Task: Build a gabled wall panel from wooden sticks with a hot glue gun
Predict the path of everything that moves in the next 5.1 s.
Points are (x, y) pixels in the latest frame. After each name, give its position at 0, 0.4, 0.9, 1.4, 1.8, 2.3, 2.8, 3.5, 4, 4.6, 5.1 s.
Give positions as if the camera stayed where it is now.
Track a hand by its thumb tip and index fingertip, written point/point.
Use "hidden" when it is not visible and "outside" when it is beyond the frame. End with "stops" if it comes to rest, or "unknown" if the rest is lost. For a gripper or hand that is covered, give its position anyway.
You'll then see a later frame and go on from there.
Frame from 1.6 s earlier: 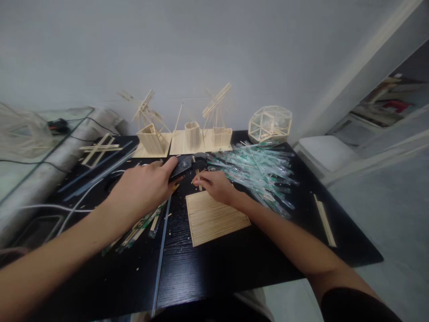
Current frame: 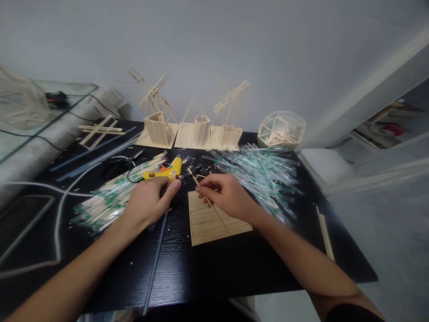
thin wooden stick: (208, 199) (209, 202) (209, 200) (215, 172) (218, 185) (220, 200) (222, 203) stops
left hand: (179, 181)/(169, 197) (179, 179)/(171, 191) (178, 177)/(168, 197) (178, 176)/(177, 199) (180, 175)/(183, 191) (180, 181)/(174, 185) (186, 187)/(173, 179) (185, 186)/(174, 181) stops
right hand: (195, 189)/(199, 194) (197, 189)/(198, 195) (200, 184)/(195, 186) (206, 169)/(204, 179) (207, 171)/(201, 170) (201, 178)/(201, 179) (199, 182)/(202, 182) stops

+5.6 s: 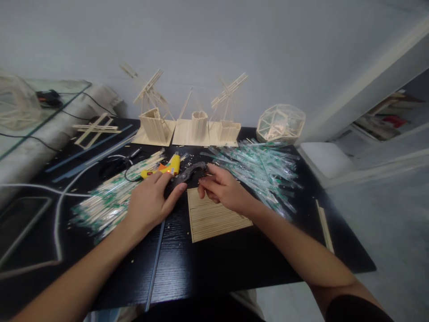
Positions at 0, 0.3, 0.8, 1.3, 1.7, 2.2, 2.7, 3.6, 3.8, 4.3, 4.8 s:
black cutting shears: (180, 179) (181, 179) (178, 176) (171, 175) (171, 177) (161, 170) (160, 169) (168, 172) (169, 172) (178, 179) (195, 195)
thin wooden stick: (223, 198) (223, 197) (211, 173) (215, 165) (212, 173) (207, 187) (203, 203) (211, 159) (211, 159) (215, 159) (249, 198)
thin wooden stick: (201, 174) (201, 174) (201, 174) (201, 174) (207, 175) (209, 189) (205, 203) (211, 189) (213, 184) (222, 175) (249, 202)
left hand: (182, 184)/(174, 182) (182, 184)/(175, 179) (179, 180)/(172, 182) (166, 166)/(176, 193) (167, 168)/(177, 193) (175, 173)/(175, 173) (182, 179)/(177, 183) (186, 183)/(181, 189) (187, 183)/(183, 188) (193, 188)/(184, 199) (195, 200)/(195, 198)
right hand: (198, 179)/(201, 181) (198, 179)/(201, 182) (205, 172)/(202, 172) (219, 166)/(217, 169) (213, 176)/(211, 179) (202, 182)/(200, 184) (187, 197)/(190, 199) (199, 178)/(193, 172) (202, 172)/(199, 165) (216, 155)/(215, 150) (238, 204)/(241, 202)

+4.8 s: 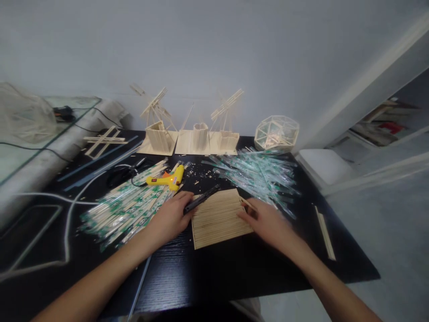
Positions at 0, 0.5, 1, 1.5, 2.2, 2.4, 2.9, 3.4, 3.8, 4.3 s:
black cutting shears: (196, 202) (193, 203) (191, 207) (195, 229) (191, 211) (189, 214) (179, 229) stops
yellow hot glue gun: (170, 180) (170, 180) (170, 180) (170, 180) (170, 180) (170, 180) (170, 180) (174, 180) (161, 157) hidden
flat rectangular panel of sticks: (220, 218) (215, 231) (215, 231) (218, 247) stops
thin wooden stick: (248, 204) (239, 204) (269, 231) (227, 203) (222, 182) (224, 182) (220, 186) (215, 193) (229, 211) (215, 205)
thin wooden stick: (247, 207) (239, 207) (267, 235) (226, 205) (223, 183) (226, 183) (222, 187) (220, 191) (229, 214) (219, 203)
left hand: (196, 206)/(196, 205) (194, 207)/(187, 213) (193, 211)/(187, 217) (198, 242)/(189, 248) (190, 219)/(187, 201) (186, 222)/(183, 205) (185, 218)/(167, 215) (163, 183)/(171, 173) (163, 171)/(160, 157) unknown
right hand: (237, 210)/(240, 208) (240, 209)/(231, 203) (235, 229)/(242, 210) (234, 210)/(226, 206) (229, 189)/(223, 192) (230, 190)/(226, 193) (227, 190)/(224, 196) (223, 197)/(223, 204) (224, 219)/(232, 229) (222, 208)/(227, 217)

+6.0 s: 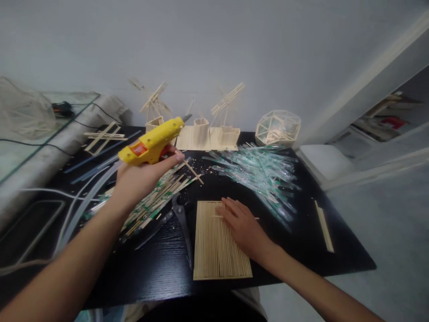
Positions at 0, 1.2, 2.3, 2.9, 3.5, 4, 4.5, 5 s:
yellow hot glue gun: hidden (203, 166) (206, 166) (201, 160) (195, 156) stops
thin wooden stick: hidden (204, 189) (203, 191) (202, 184) (201, 182) stops
thin wooden stick: (237, 217) (230, 208) (240, 245) (237, 218) (241, 158) (232, 178) stops
right hand: (226, 216)/(216, 209) (225, 209)/(211, 206) (228, 279)/(218, 250) (233, 223)/(221, 216) (239, 153)/(239, 152) (229, 173)/(232, 173) (230, 176)/(233, 177) (230, 177)/(232, 177)

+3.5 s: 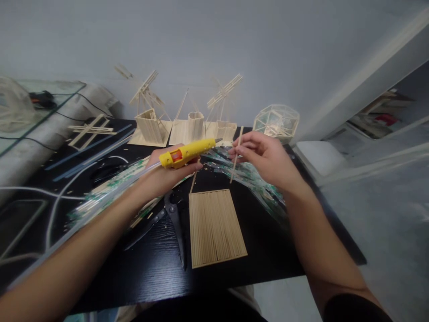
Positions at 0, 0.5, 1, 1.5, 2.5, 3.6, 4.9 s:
yellow hot glue gun: (188, 153) (187, 155) (188, 154) (189, 155) (192, 161) (196, 163) (148, 169)
thin wooden stick: (194, 180) (196, 182) (200, 180) (203, 180) (207, 182) (209, 179) (200, 172)
thin wooden stick: (237, 155) (226, 175) (226, 175) (226, 175) (219, 176) (226, 179) (230, 182)
left hand: (202, 166)/(195, 161) (202, 166)/(195, 163) (201, 164)/(193, 162) (204, 165)/(194, 165) (206, 168)/(200, 169) (210, 173)/(204, 172) (152, 179)/(148, 176)
right hand: (235, 149)/(235, 148) (223, 171)/(227, 171) (225, 174)/(227, 175) (225, 175)/(227, 175) (216, 178)/(216, 179) (224, 175)/(214, 163) (221, 171)/(215, 163)

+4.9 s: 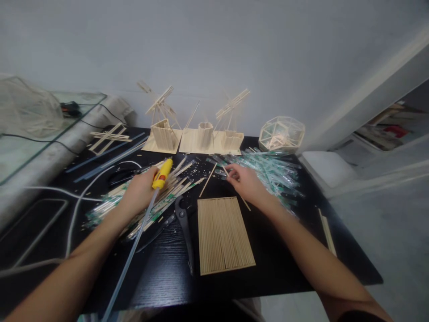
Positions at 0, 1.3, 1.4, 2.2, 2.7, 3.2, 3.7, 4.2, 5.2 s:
yellow hot glue gun: (162, 174) (177, 182) (178, 183) (187, 180) stops
chopsticks in plastic wrapper: hidden (241, 183) (237, 181) (226, 218) (221, 217) (215, 208) (215, 208) (214, 206) (209, 206)
left hand: (164, 183)/(160, 180) (172, 191)/(172, 180) (172, 191)/(172, 181) (204, 216)/(206, 212) (198, 199)/(194, 203) (193, 195)/(190, 199) (192, 195)/(196, 195) (194, 198)/(190, 201) (196, 207)/(196, 205)
right hand: (229, 178)/(223, 170) (237, 161)/(231, 159) (238, 161)/(235, 159) (204, 205)/(204, 192) (203, 203)/(205, 192) (206, 203)/(207, 196) (205, 203)/(205, 196) (206, 204)/(206, 198) (205, 212)/(204, 207)

